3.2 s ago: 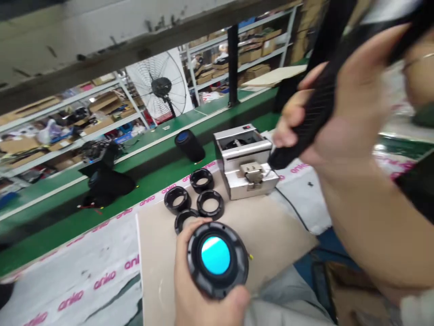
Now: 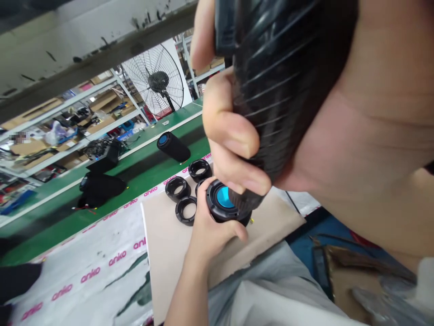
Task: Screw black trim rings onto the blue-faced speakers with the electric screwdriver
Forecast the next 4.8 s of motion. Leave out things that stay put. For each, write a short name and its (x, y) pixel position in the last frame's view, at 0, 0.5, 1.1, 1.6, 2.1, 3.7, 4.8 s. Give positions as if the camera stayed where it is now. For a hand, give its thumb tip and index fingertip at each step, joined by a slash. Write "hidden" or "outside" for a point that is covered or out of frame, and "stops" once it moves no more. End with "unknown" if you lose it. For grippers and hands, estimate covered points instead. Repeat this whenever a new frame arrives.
black electric screwdriver: hidden hidden (279, 55) (267, 92) (198, 114) hidden (177, 176)
black blue-faced speaker: (227, 200) (227, 211) (227, 202) (228, 205) (230, 202) (127, 181) (127, 181)
black blue-faced speaker: (106, 187) (106, 187) (106, 187) (106, 187) (106, 187) (89, 200) (159, 253)
black trim ring: (226, 199) (225, 211) (230, 200) (230, 202) (230, 200) hidden hidden
left hand: (263, 225)/(218, 180) (258, 225)/(221, 184) (255, 222)/(215, 180) (254, 221)/(213, 181) (260, 222)/(218, 181) (87, 167)/(74, 169) (173, 266)/(133, 238)

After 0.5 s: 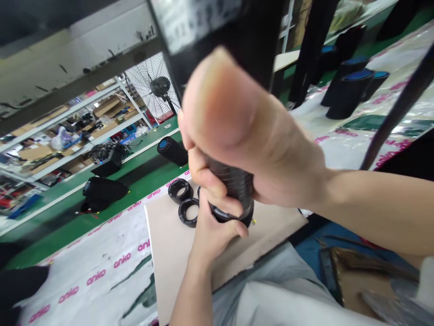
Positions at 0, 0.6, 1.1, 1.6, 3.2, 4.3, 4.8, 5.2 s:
black electric screwdriver: hidden (273, 64) (264, 96) (199, 119) hidden (179, 178) (188, 219) (187, 216)
black blue-faced speaker: (229, 212) (229, 203) (230, 205) (232, 203) (130, 183) stops
black blue-faced speaker: (107, 191) (107, 191) (107, 191) (107, 191) (88, 188) (149, 252) (141, 280) (144, 269)
black trim ring: (227, 211) (231, 200) (231, 202) (231, 200) hidden hidden hidden hidden
black trim ring: (206, 188) (206, 188) (206, 188) (206, 188) (206, 188) (206, 188) (199, 220) (198, 218)
left hand: (259, 224)/(222, 185) (256, 221)/(217, 181) (255, 220)/(215, 182) (261, 221)/(219, 182) (92, 170)/(79, 172) (177, 266)/(138, 239) (173, 290)/(135, 255) (174, 289)/(141, 243)

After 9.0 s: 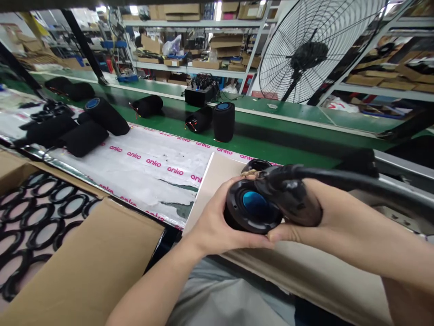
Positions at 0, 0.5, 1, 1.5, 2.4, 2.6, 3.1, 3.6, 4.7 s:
black electric screwdriver: (292, 197) (296, 187) (301, 192) (287, 191) (318, 189) (423, 195) hidden hidden hidden
black blue-faced speaker: (252, 206) (254, 206) (255, 205) (254, 207) (258, 208) (263, 209) (424, 254) (414, 249) (408, 249)
black trim ring: (254, 206) (257, 204) (258, 203) (258, 204) (258, 207) (263, 209) (424, 254) (414, 249) (409, 249)
left hand: (283, 254)/(254, 179) (280, 251)/(251, 177) (282, 249)/(249, 177) (284, 252)/(248, 178) (289, 251)/(255, 178) (284, 265)/(255, 180) outside/(399, 215) outside/(403, 216) outside/(400, 214)
right hand: (264, 232)/(257, 187) (274, 234)/(254, 180) (274, 236)/(254, 179) (270, 235)/(248, 177) (301, 223)/(281, 181) unknown

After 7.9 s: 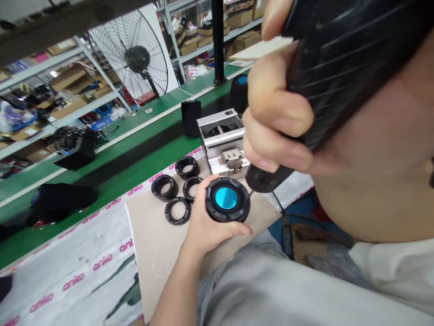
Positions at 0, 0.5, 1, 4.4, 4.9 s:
black electric screwdriver: hidden (315, 66) (303, 52) hidden (186, 195)
black blue-faced speaker: (227, 200) (228, 201) (226, 202) (171, 133) (171, 133)
black blue-faced speaker: (64, 201) (64, 201) (64, 201) (72, 241) (101, 282)
left hand: (259, 240)/(218, 176) (263, 233)/(221, 177) (258, 229)/(218, 179) (113, 247)/(72, 222) (160, 271)/(121, 246)

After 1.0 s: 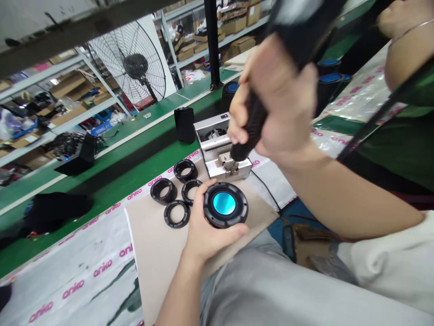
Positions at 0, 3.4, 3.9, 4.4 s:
black electric screwdriver: (278, 68) hidden (185, 199) (176, 219)
black blue-faced speaker: (224, 205) (169, 138) stops
black blue-faced speaker: (60, 209) (85, 247) (124, 276) (94, 306)
left hand: (254, 230)/(215, 182) (113, 253)/(72, 229) (160, 276)/(121, 251) (165, 287)/(125, 250)

